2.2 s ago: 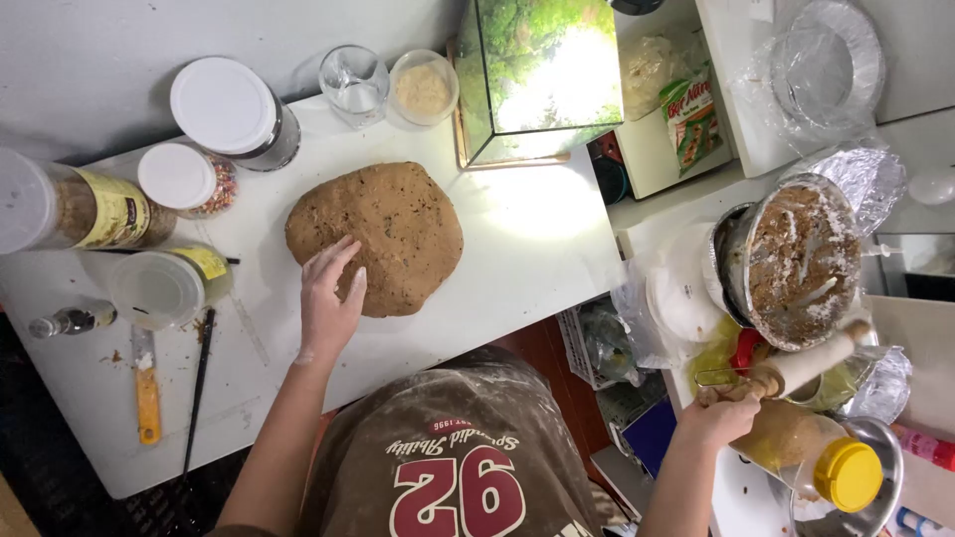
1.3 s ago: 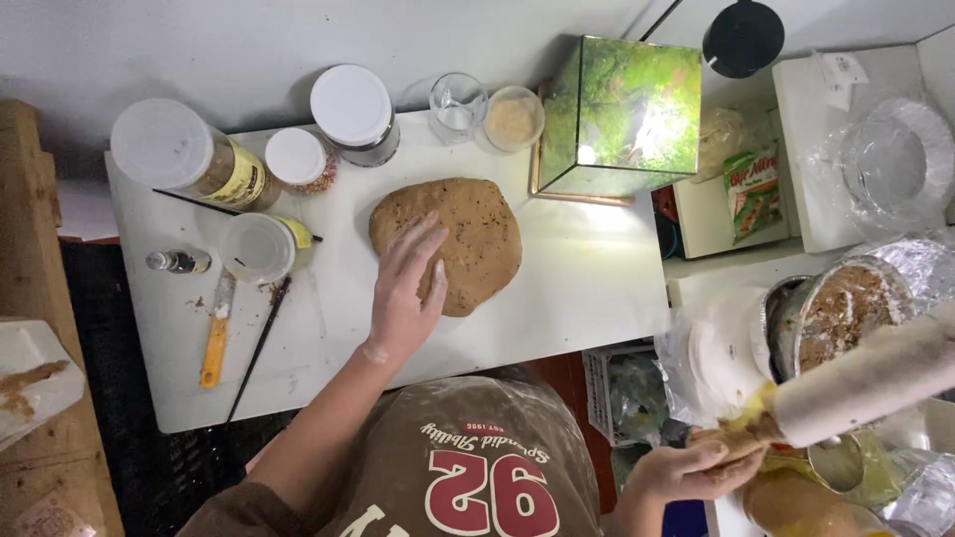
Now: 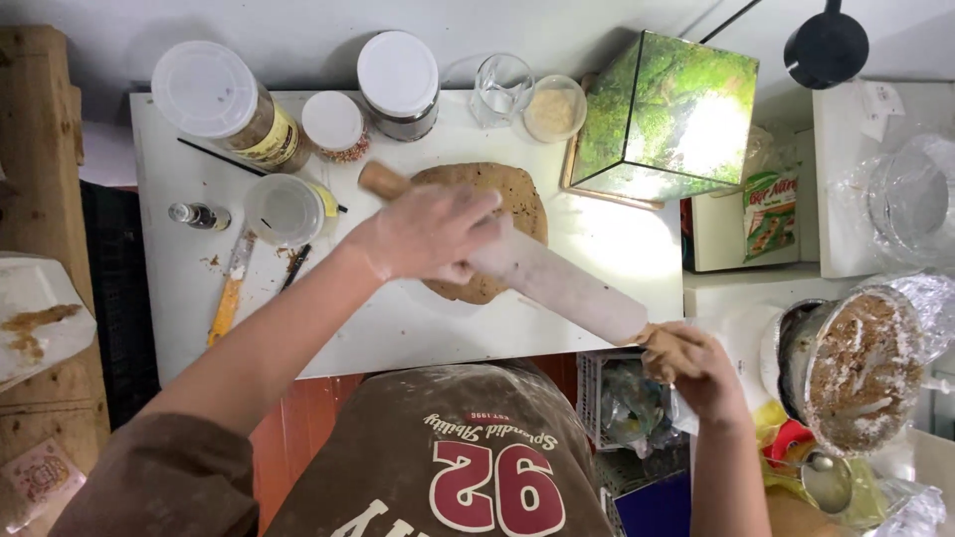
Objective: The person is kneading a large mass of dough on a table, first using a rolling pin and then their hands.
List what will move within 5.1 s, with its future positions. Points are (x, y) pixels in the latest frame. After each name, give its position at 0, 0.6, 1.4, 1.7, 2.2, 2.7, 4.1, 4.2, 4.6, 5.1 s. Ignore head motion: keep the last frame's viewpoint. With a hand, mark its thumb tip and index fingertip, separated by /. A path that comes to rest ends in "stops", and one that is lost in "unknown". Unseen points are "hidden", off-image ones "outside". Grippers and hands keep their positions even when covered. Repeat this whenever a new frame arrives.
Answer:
rolling pin with wooden handles: (537, 276) (459, 253) (454, 274) (463, 291) (460, 291) (472, 276) (442, 204) (448, 209) stops
left hand: (464, 268)/(496, 218) (413, 294)/(413, 236) (418, 317)/(405, 266) (427, 330)/(417, 288) (430, 336)/(416, 290) (439, 316)/(431, 270) (375, 171)/(369, 191) (380, 178)/(375, 202) (382, 190)/(382, 211) (381, 198)/(381, 210)
right hand: (694, 347)/(650, 332) (626, 274)/(615, 272) (656, 231)/(644, 241) (524, 202)/(536, 190) (489, 104)/(491, 50) (487, 198)/(482, 184) (510, 181)/(511, 177) (513, 179)/(515, 181) (517, 183)/(517, 182) (508, 184)/(504, 156)

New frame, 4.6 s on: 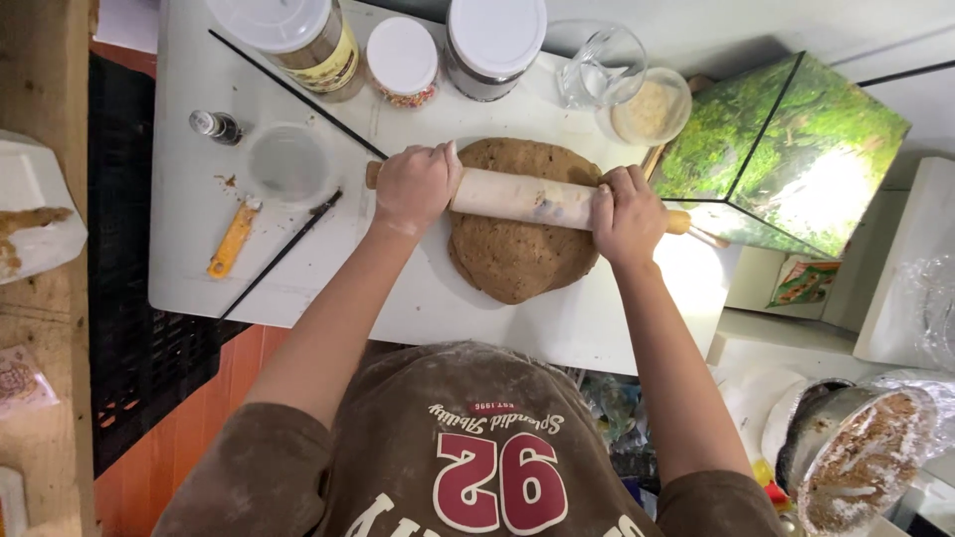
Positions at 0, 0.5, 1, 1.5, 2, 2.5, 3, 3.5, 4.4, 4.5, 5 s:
rolling pin with wooden handles: (524, 198) (520, 197) (524, 227) (522, 270) (515, 310) (518, 292) (513, 189) (512, 226) (490, 325) (477, 318) (422, 320)
left hand: (452, 145)/(443, 167) (449, 154)/(443, 165) (443, 223)/(443, 196) (434, 277)/(437, 242) (437, 299)/(437, 274) (435, 245)/(420, 256) (416, 125)/(407, 142) (415, 190)/(407, 197) (404, 284)/(391, 296) (377, 271)/(367, 284) (308, 295)/(308, 309)
right hand: (603, 189)/(603, 186) (596, 189)/(604, 156) (592, 233)/(613, 196) (584, 301)/(600, 271) (571, 345)/(584, 339) (610, 293)/(605, 287) (615, 170)/(616, 169) (606, 215)/(612, 199) (628, 283)/(632, 262) (610, 242)/(624, 215) (546, 162)/(580, 139)

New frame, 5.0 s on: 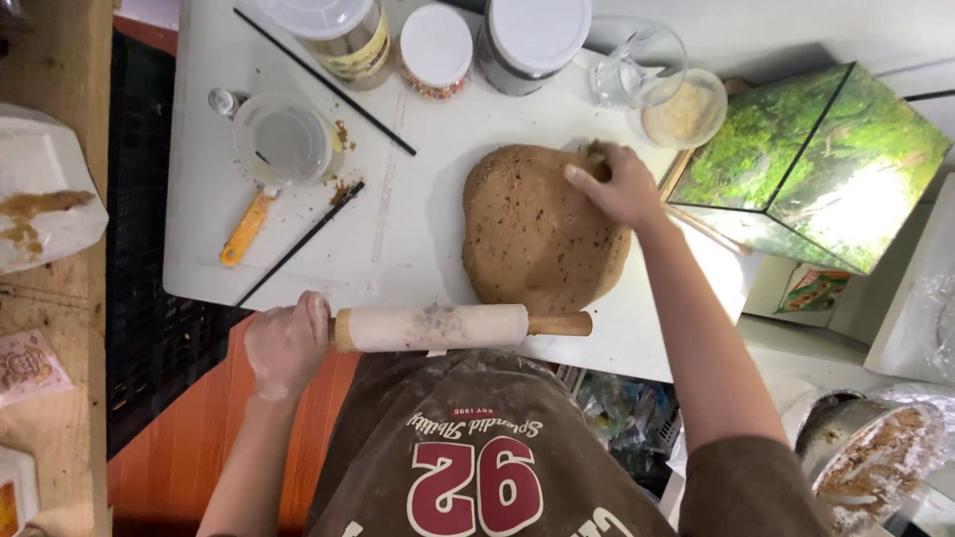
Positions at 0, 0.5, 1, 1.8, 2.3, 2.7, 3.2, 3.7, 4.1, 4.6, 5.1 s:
rolling pin with wooden handles: (431, 328) (446, 332) (463, 325) (461, 319) (463, 309) (502, 281) (525, 183) (540, 169) (534, 178) (520, 230) (522, 287)
brown speckled dough: (545, 231) (534, 258) stops
glass terrarium with green moss on a wooden base: (812, 172) (812, 172) (814, 177) (808, 178) (830, 162) (824, 190) stops
left hand: (317, 299)/(315, 312) (331, 298)/(332, 314) (351, 282)/(350, 296) (352, 279)/(346, 292) (349, 279)/(345, 294) (388, 238)/(383, 249) (437, 119)/(426, 139) (454, 97)/(436, 126) (447, 130)/(431, 145) (429, 183)/(417, 193) (428, 250)/(420, 257)
right hand: (566, 173)/(601, 148) (651, 216)/(680, 188) (742, 211)/(815, 186) (626, 222)/(708, 250) (665, 203)/(745, 233) (681, 257)/(704, 236) (611, 166)/(603, 159) (639, 152)/(648, 176) (633, 165)/(636, 190) (622, 218)/(619, 231) (626, 275)/(635, 259)

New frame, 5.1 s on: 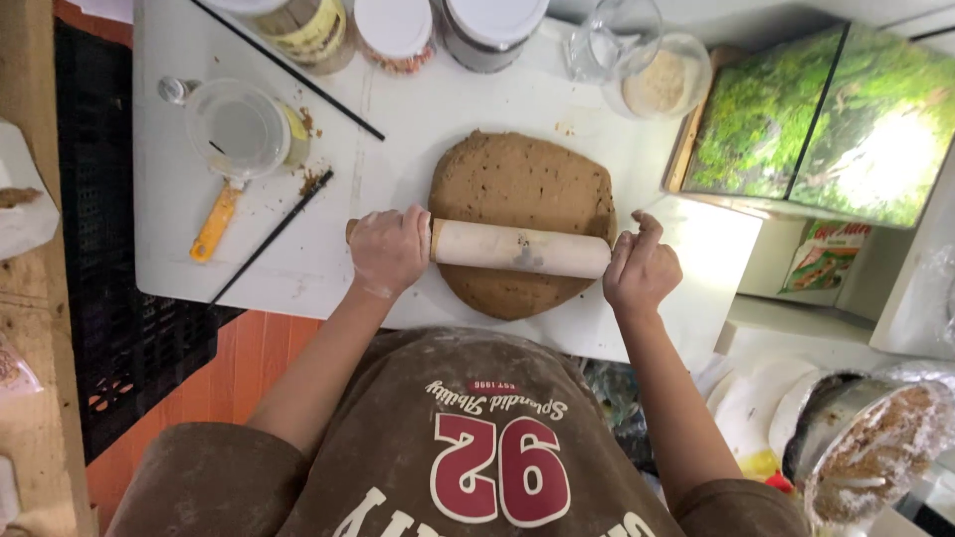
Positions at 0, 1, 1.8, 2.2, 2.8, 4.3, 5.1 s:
rolling pin with wooden handles: (521, 249) (507, 325) (530, 157) (534, 144) (529, 207) (501, 325) (545, 262)
left hand: (423, 214)/(415, 222) (425, 298)/(418, 301) (431, 115)/(418, 126) (434, 95)/(418, 118) (425, 170)/(415, 184) (413, 296)/(405, 301) (464, 209)/(447, 228)
right hand: (629, 232)/(637, 215) (599, 318)/(607, 299) (649, 129)/(654, 119) (644, 144)/(642, 129) (637, 204)/(640, 192) (595, 328)/(600, 319) (636, 275)/(640, 262)

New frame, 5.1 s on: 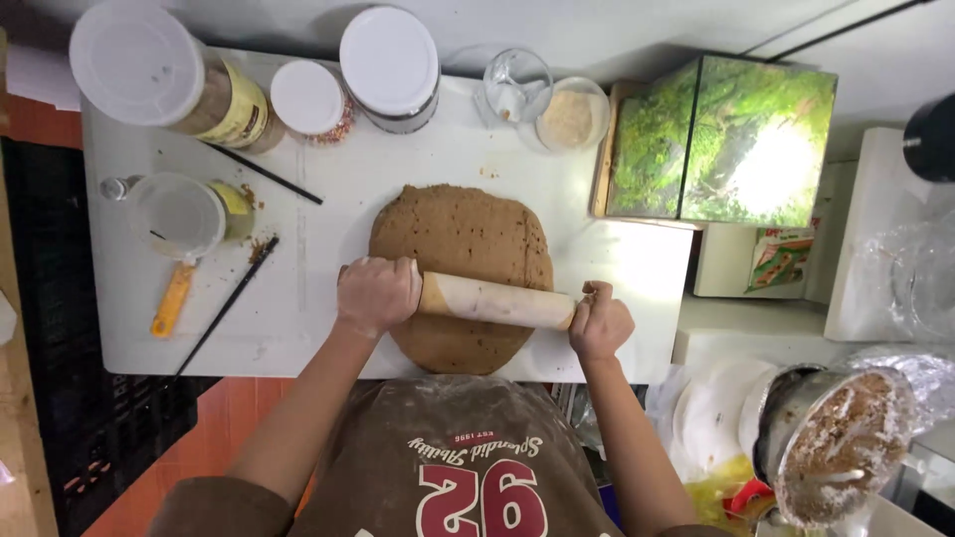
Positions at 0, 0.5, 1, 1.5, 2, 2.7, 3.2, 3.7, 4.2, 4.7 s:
rolling pin with wooden handles: (497, 301) (519, 254) (534, 224) (529, 226) (449, 318) (448, 276) (443, 242) (432, 220) (427, 205) (455, 280)
left hand: (411, 266)/(398, 286) (442, 198)/(427, 215) (459, 159)/(447, 169) (451, 165)/(438, 178) (350, 321)/(349, 336) (351, 294)/(351, 308) (344, 258)/(343, 275) (333, 232)/(331, 248) (326, 209)/(324, 231) (356, 288)/(351, 303)
right hand: (586, 299)/(587, 285) (605, 266)/(602, 260) (613, 252)/(610, 246) (614, 250)/(611, 244) (548, 279)/(545, 264) (528, 221)/(524, 210) (526, 185)/(524, 175) (519, 161)/(511, 152) (521, 161)/(516, 151) (542, 238)/(544, 236)

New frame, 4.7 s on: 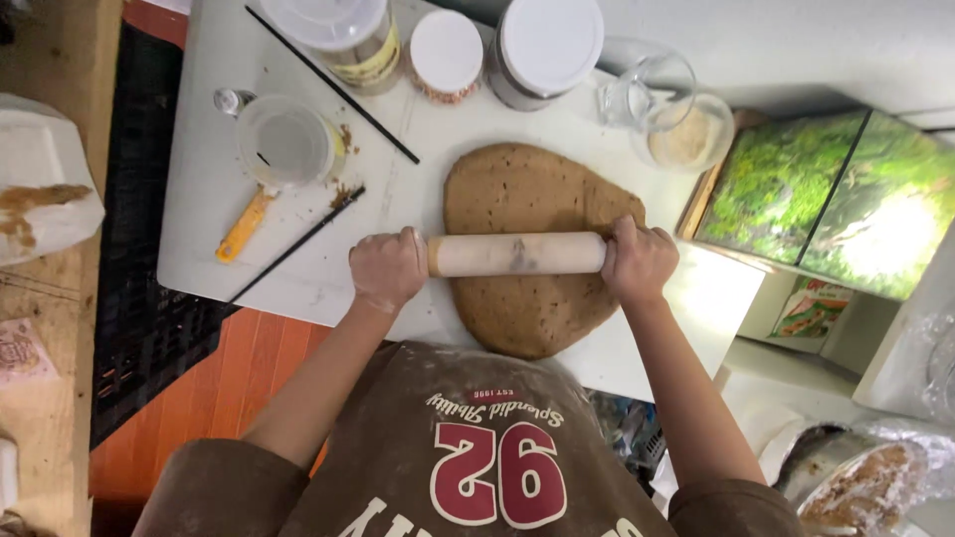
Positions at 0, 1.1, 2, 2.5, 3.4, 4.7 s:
rolling pin with wooden handles: (516, 254) (541, 307) (511, 350) (508, 365) (392, 203) (378, 207)
brown speckled dough: (537, 249) (537, 249) (537, 249) (537, 249) (525, 257) (515, 264)
left hand: (416, 236)/(407, 249) (458, 256)/(443, 268) (432, 306)/(424, 312) (411, 325)/(394, 336) (326, 281)/(332, 288) (520, 228)/(507, 166)
right hand: (614, 234)/(616, 232) (650, 321)/(650, 318) (600, 360)/(601, 357) (610, 373)/(608, 359) (556, 236)/(603, 167) (556, 239)/(591, 207)

